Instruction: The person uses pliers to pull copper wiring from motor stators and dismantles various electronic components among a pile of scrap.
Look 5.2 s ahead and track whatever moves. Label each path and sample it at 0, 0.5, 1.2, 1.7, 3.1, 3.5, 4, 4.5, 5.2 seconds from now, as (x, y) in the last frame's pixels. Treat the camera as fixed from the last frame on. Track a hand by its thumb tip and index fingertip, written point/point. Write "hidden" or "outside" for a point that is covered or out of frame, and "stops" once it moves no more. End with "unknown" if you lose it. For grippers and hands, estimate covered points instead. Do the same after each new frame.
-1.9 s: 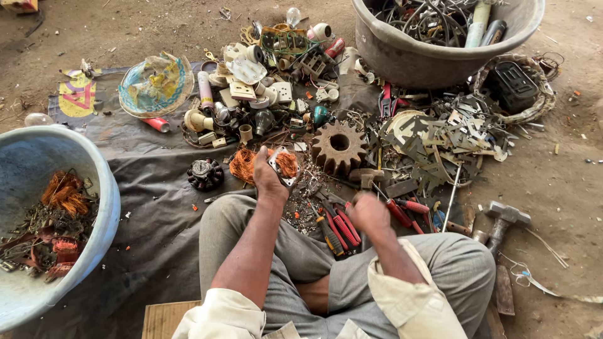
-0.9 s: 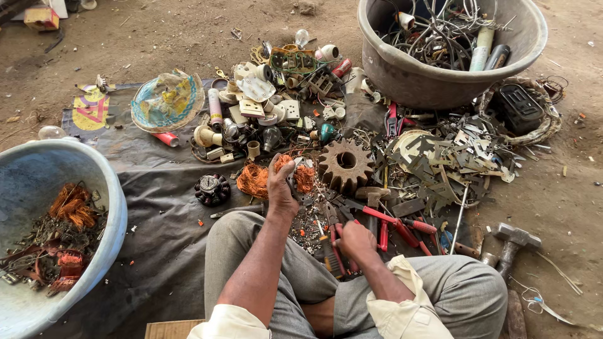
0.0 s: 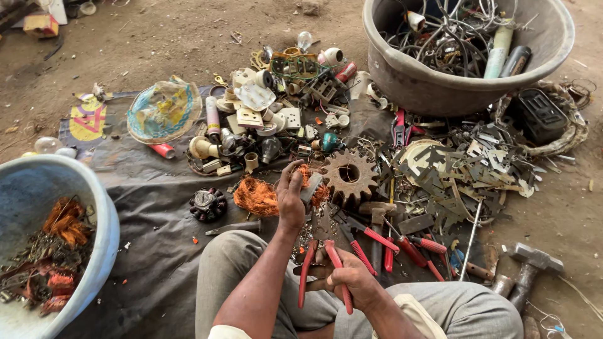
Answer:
square metal motor stator: (310, 186) (313, 190) (308, 189) (308, 191) (314, 190) (324, 188) (332, 194) (330, 191) (314, 192)
red-handled pliers: (324, 256) (330, 257) (329, 257) (330, 248) (329, 252) (343, 248) (350, 253) (331, 243) (319, 253)
left hand: (298, 172)/(303, 162) (301, 179)/(308, 165) (305, 179)/(295, 171) (304, 177)/(300, 177) (312, 188)/(299, 172) (335, 208)/(305, 152) (342, 209)/(323, 155) (326, 190)/(335, 213) (325, 189)/(297, 187)
right hand: (332, 279)/(308, 250) (342, 273)/(329, 260) (330, 257)/(314, 249) (323, 263)/(321, 249) (325, 260)/(318, 249) (335, 255)/(331, 241) (348, 270)/(341, 253) (327, 249)/(326, 236) (311, 255)/(312, 246)

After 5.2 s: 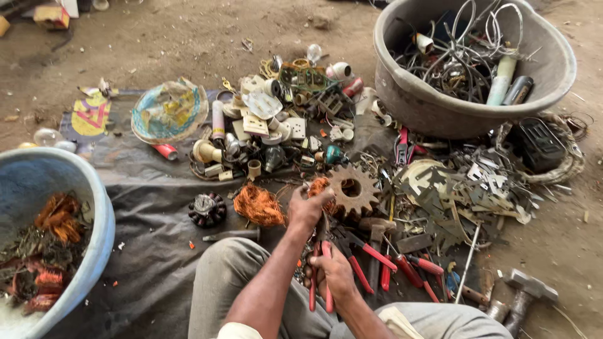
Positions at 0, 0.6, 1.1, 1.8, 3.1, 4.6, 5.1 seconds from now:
square metal motor stator: (319, 195) (305, 180) (309, 175) (313, 165) (326, 184) (307, 192) (312, 174)
red-handled pliers: (321, 256) (337, 259) (322, 258) (337, 245) (345, 242) (341, 251) (345, 253)
left hand: (332, 193)/(303, 188) (295, 179)/(297, 179) (314, 177)/(309, 169) (318, 178)/(310, 177) (330, 187)/(323, 192) (311, 171)/(305, 187) (316, 171)/(308, 174)
right hand: (313, 257)/(314, 248) (329, 265)/(329, 252) (322, 276)/(320, 268) (333, 253)/(329, 240) (339, 258)/(340, 221) (334, 247)/(338, 242) (336, 264)/(335, 258)

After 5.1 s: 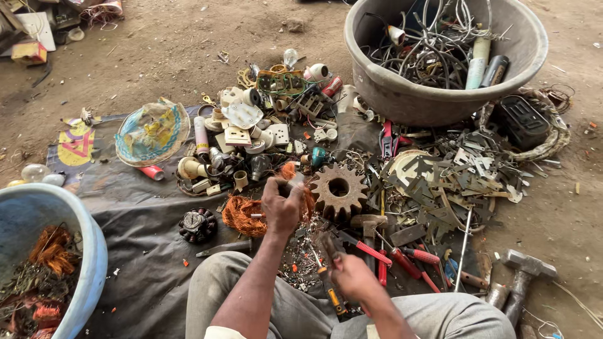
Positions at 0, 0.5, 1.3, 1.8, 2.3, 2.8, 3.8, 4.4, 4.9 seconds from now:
square metal motor stator: (293, 186) (322, 201) (286, 185) (274, 175) (303, 199) (334, 205) (255, 181) (272, 189) (325, 197)
red-handled pliers: (336, 261) (342, 254) (331, 261) (335, 262) (307, 276) stops
hank of copper wire strands: hidden hidden (311, 207) (305, 202) (335, 212) (351, 224) (313, 273) (297, 223) (272, 233)
left hand: (296, 183)/(289, 186) (323, 206)/(312, 202) (278, 173)/(275, 176) (270, 169)/(267, 169) (307, 194)/(302, 194) (337, 201)/(338, 199) (259, 175)/(261, 180) (258, 174)/(263, 175) (329, 189)/(317, 192)
right hand: (330, 273)/(329, 267) (328, 256)/(321, 248) (314, 263)/(316, 266) (329, 273)/(326, 266) (336, 218)/(340, 207) (397, 207)/(376, 223) (353, 241)/(343, 245) (289, 265)/(280, 247) (323, 213)/(331, 202)

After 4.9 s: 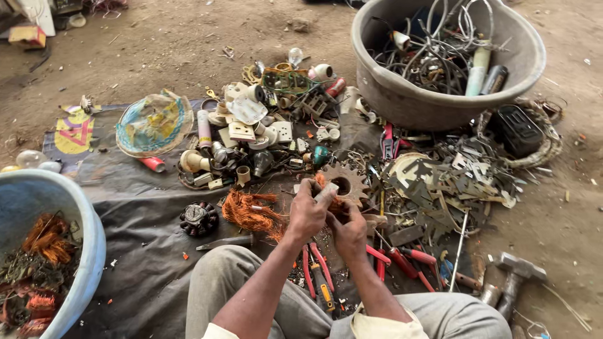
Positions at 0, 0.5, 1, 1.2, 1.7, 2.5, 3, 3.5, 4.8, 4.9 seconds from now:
square metal motor stator: (326, 196) (320, 201) (317, 203) (316, 203) (302, 198) (309, 201) (298, 197) (310, 198) (294, 182) (312, 193)
left hand: (330, 188)/(319, 190) (325, 196)/(311, 194) (319, 193)/(308, 198) (319, 193)/(306, 199) (309, 187)/(293, 196) (311, 191)/(300, 198) (294, 184)/(294, 188) (300, 193)/(300, 199) (288, 172)/(287, 180) (306, 180)/(305, 188)
right hand: (324, 211)/(332, 201) (325, 210)/(328, 211) (326, 209)/(331, 200) (321, 212)/(330, 204) (328, 211)/(330, 206) (318, 220)/(314, 217) (318, 225)/(311, 218) (332, 207)/(328, 204) (327, 222)/(331, 206) (321, 216)/(331, 201)

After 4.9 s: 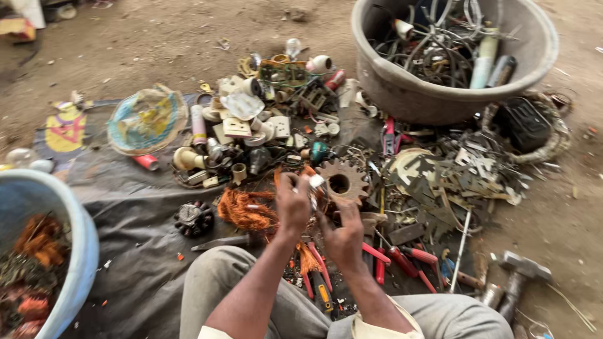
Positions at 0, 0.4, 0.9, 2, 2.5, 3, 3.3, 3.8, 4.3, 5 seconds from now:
square metal motor stator: (310, 188) (325, 195) (317, 197) (323, 199) (327, 225) (329, 250) (295, 227) (263, 193) (305, 223) (279, 228)
left hand: (304, 176)/(303, 183) (328, 190)/(315, 193) (310, 190)/(304, 190) (322, 188)/(315, 187) (325, 201)/(310, 207) (326, 230)/(321, 214) (299, 203)/(291, 202) (256, 185)/(251, 184) (301, 190)/(315, 198) (281, 193)/(303, 195)
right hand: (319, 214)/(330, 198) (331, 210)/(336, 209) (330, 209)/(324, 211) (317, 214)/(310, 218) (356, 204)/(347, 205) (389, 200)/(380, 209) (449, 200)/(440, 218) (381, 203)/(380, 205) (328, 206)/(325, 206) (312, 211)/(311, 196)

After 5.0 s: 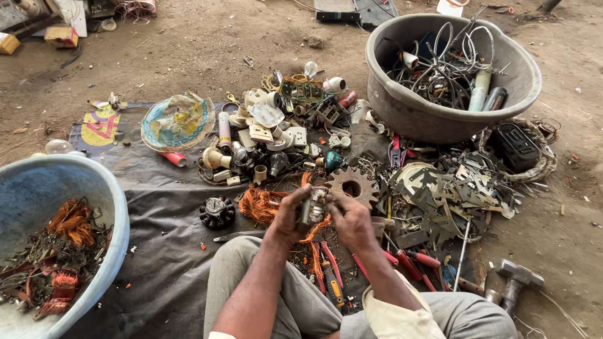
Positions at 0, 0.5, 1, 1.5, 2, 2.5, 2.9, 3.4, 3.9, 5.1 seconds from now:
square metal motor stator: (315, 205) (324, 215) (308, 197) (311, 197) (284, 182) (313, 193) (374, 211) (491, 163) stops
tangled copper wire bundle: (260, 204) (260, 204) (260, 204) (260, 204) (260, 204) (260, 204) (260, 204) (272, 214) (288, 228) (278, 202)
hank of copper wire strands: (298, 232) (298, 232) (298, 232) (298, 232) (298, 232) (298, 232) (298, 232) (298, 232) (301, 236) (272, 195)
left hand: (309, 184)/(325, 190) (333, 204)/(334, 208) (305, 178)/(305, 184) (315, 187)/(295, 200) (252, 171)/(290, 164) (297, 176)/(310, 176) (337, 208)/(340, 208) (270, 184)/(239, 182) (286, 211)/(273, 199) (276, 199)/(272, 186)
right hand: (331, 205)/(331, 192) (359, 196)/(350, 196) (381, 210)/(380, 208) (335, 209)/(337, 211) (336, 207)/(337, 211) (330, 216)/(341, 185) (385, 218)/(382, 208) (335, 234)/(355, 216) (308, 223)/(310, 212) (322, 186)/(305, 179)

